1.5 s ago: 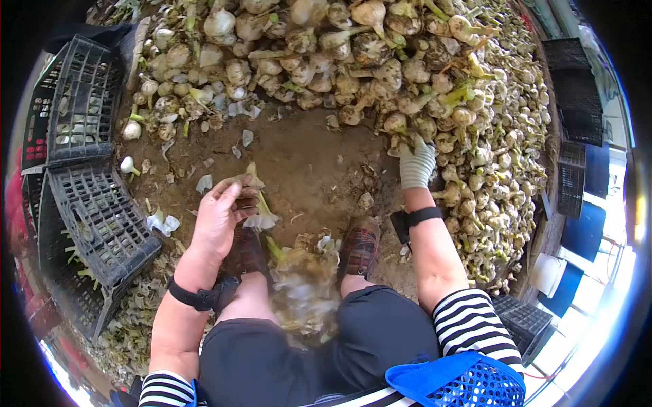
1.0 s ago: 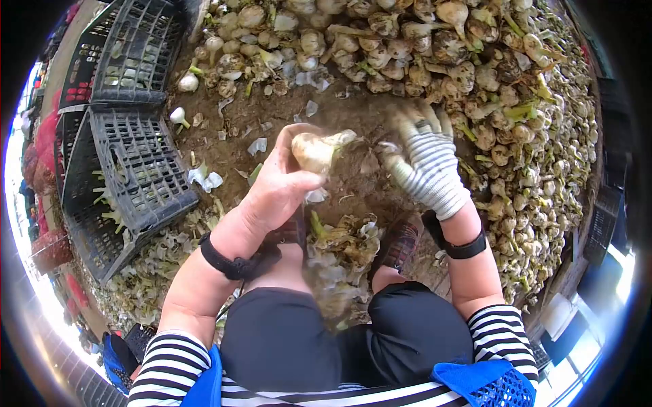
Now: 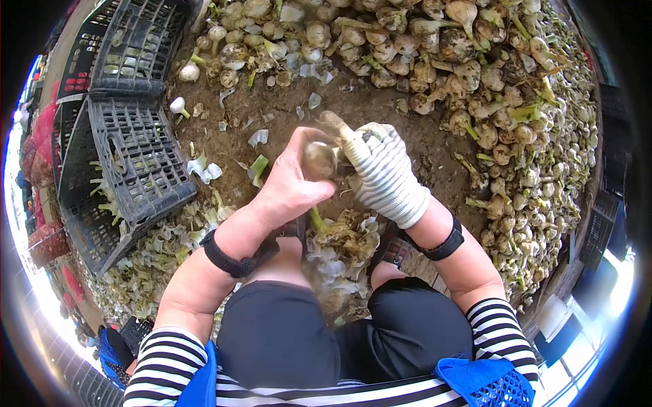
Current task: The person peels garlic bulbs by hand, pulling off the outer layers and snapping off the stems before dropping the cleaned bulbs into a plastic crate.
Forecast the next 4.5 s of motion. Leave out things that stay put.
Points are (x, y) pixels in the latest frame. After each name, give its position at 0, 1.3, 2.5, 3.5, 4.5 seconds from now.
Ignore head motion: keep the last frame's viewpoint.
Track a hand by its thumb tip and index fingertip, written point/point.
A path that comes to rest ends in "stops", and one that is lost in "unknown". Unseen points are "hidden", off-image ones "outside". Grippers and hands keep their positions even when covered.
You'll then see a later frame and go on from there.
garlic bulb with stem: (320, 160) (316, 137) (295, 135) (347, 128) (349, 122)
left hand: (330, 186)/(329, 140) (300, 120)/(321, 130) (279, 148)/(298, 107) (361, 156)/(354, 93) (351, 139)/(353, 95)
right hand: (342, 170)/(329, 123) (341, 136)/(332, 93) (379, 106)/(379, 92) (389, 132)/(380, 118) (436, 120)/(416, 80)

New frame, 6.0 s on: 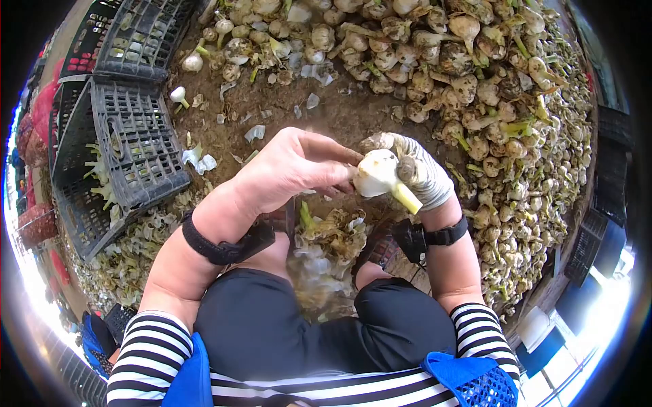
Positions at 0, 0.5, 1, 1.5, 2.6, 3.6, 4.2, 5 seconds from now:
garlic bulb with stem: (376, 173) (376, 175) (386, 165) (345, 131) (349, 144) (324, 143) (330, 134) (293, 151)
left hand: (350, 173)/(355, 166) (354, 179)/(358, 166) (316, 123)/(317, 122) (331, 151)/(327, 119) (334, 141)/(337, 131) (331, 134)/(311, 94) (289, 131)/(288, 107) (304, 170)/(305, 120)
right hand: (410, 171)/(365, 148) (408, 171)/(368, 146) (419, 173)/(380, 131) (349, 157)/(349, 130) (376, 158)/(357, 176) (338, 166)/(339, 150) (342, 155)/(338, 134) (317, 169)/(314, 141)

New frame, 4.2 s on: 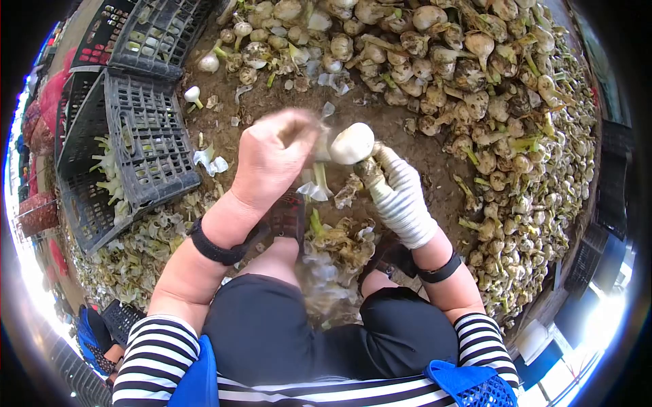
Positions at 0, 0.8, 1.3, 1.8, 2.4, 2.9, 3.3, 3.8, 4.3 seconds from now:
garlic bulb with stem: (351, 143) (316, 159) hidden hidden hidden hidden hidden hidden hidden
garlic bulb with long stem: hidden hidden hidden (342, 140) (343, 130) (349, 159) (340, 153) (346, 164) (348, 141)
left hand: (312, 138)/(311, 114) (327, 178)/(328, 129) (204, 132)/(236, 124) (358, 156)/(338, 121) (346, 157)/(334, 117) (356, 186)/(354, 128) (344, 184)/(344, 128) (353, 186)/(355, 137) (365, 158)/(345, 128)
right hand: (363, 165)/(359, 144) (338, 178)/(336, 150) (430, 116)/(450, 127) (397, 124)/(400, 124) (357, 130)/(359, 122) (379, 144)/(388, 99) (374, 164)/(375, 118) (364, 171)/(364, 120) (387, 137)/(390, 113)

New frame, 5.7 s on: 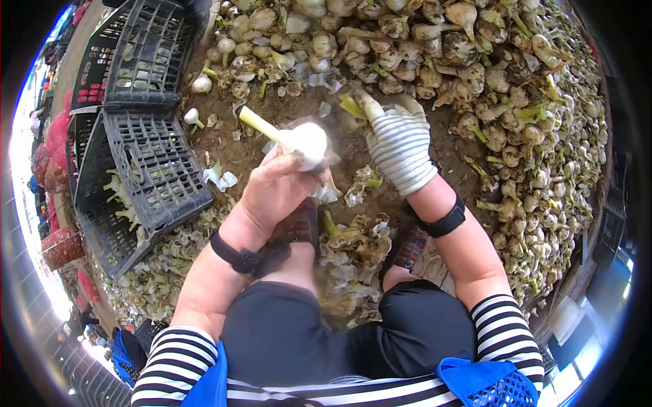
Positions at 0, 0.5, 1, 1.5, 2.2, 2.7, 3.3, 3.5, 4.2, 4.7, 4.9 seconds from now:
garlic bulb with long stem: (306, 144) (319, 156) (315, 152) (357, 155) (375, 176) (348, 147) (354, 156) (356, 167) (362, 160) (350, 136) (346, 136)
left hand: (295, 162)/(315, 120) (322, 174)/(324, 120) (308, 155)/(324, 112) (337, 179)/(339, 136) (348, 174)/(349, 173) (355, 165)/(353, 119) (370, 185)/(361, 137) (371, 190)/(350, 147) (357, 149)/(366, 141) (331, 132)/(343, 126) (336, 133)/(347, 119)
right hand: (374, 120)/(368, 100) (350, 154)/(352, 150) (350, 146)/(347, 142) (371, 160)/(356, 129) (385, 173)/(366, 153) (398, 133)/(391, 143) (366, 159)/(370, 147) (364, 160)/(366, 154) (386, 132)/(363, 125) (381, 123)/(374, 117) (379, 130)/(373, 121)

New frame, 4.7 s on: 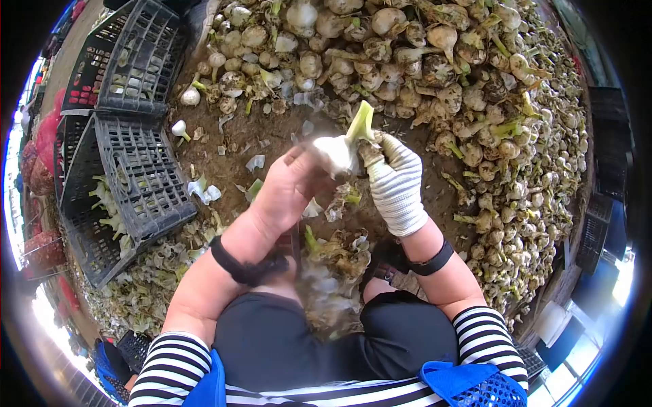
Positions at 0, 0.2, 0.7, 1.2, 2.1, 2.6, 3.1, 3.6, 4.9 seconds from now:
garlic bulb with long stem: (332, 155) (328, 154) (310, 167) (300, 169) (310, 170) (308, 175) (291, 154) (285, 153) hidden
left hand: (315, 151)/(326, 145) (320, 151)/(330, 138) (299, 161)/(312, 144) (283, 140)/(307, 140) (283, 146)/(306, 136) (287, 147)/(313, 143) (270, 136)/(291, 132) (256, 135)/(278, 130) (352, 198)/(343, 144)
right hand: (361, 142)/(355, 137) (359, 149)/(354, 141) (362, 134)/(362, 135) (343, 163)/(344, 132) (350, 174)/(349, 153) (335, 205)/(338, 194) (316, 216)/(329, 192) (308, 223)/(308, 221) (387, 167)/(385, 158)

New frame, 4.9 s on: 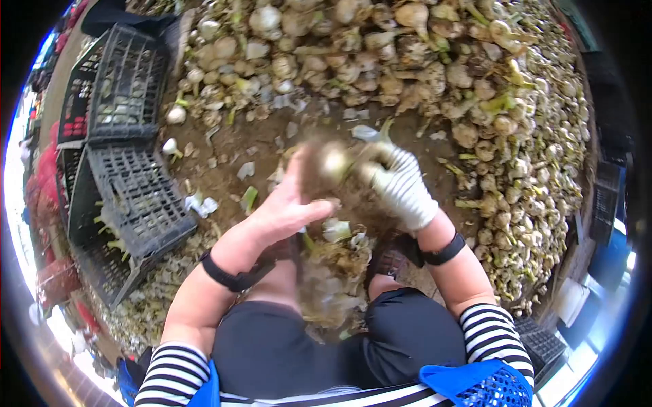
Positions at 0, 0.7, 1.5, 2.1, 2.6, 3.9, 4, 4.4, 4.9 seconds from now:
garlic bulb with green stem: (333, 162) (290, 175) (293, 181) (293, 178) (290, 180) (229, 247) (213, 289) (166, 370) (109, 281)
left hand: (329, 198)/(315, 143) (307, 201)/(290, 149) (305, 194)/(295, 156) (312, 198)/(294, 161) (300, 185)/(295, 169) (245, 274)/(235, 182) (233, 315)/(221, 223) (195, 393)/(140, 338) (118, 318)/(92, 224)
right hand: (366, 161)/(363, 151) (345, 155)/(336, 119) (320, 185)/(296, 151) (317, 186)/(299, 141) (317, 188)/(295, 148) (284, 254)/(272, 232) (254, 310)/(245, 286) (146, 303)/(156, 285) (260, 245)/(259, 227)

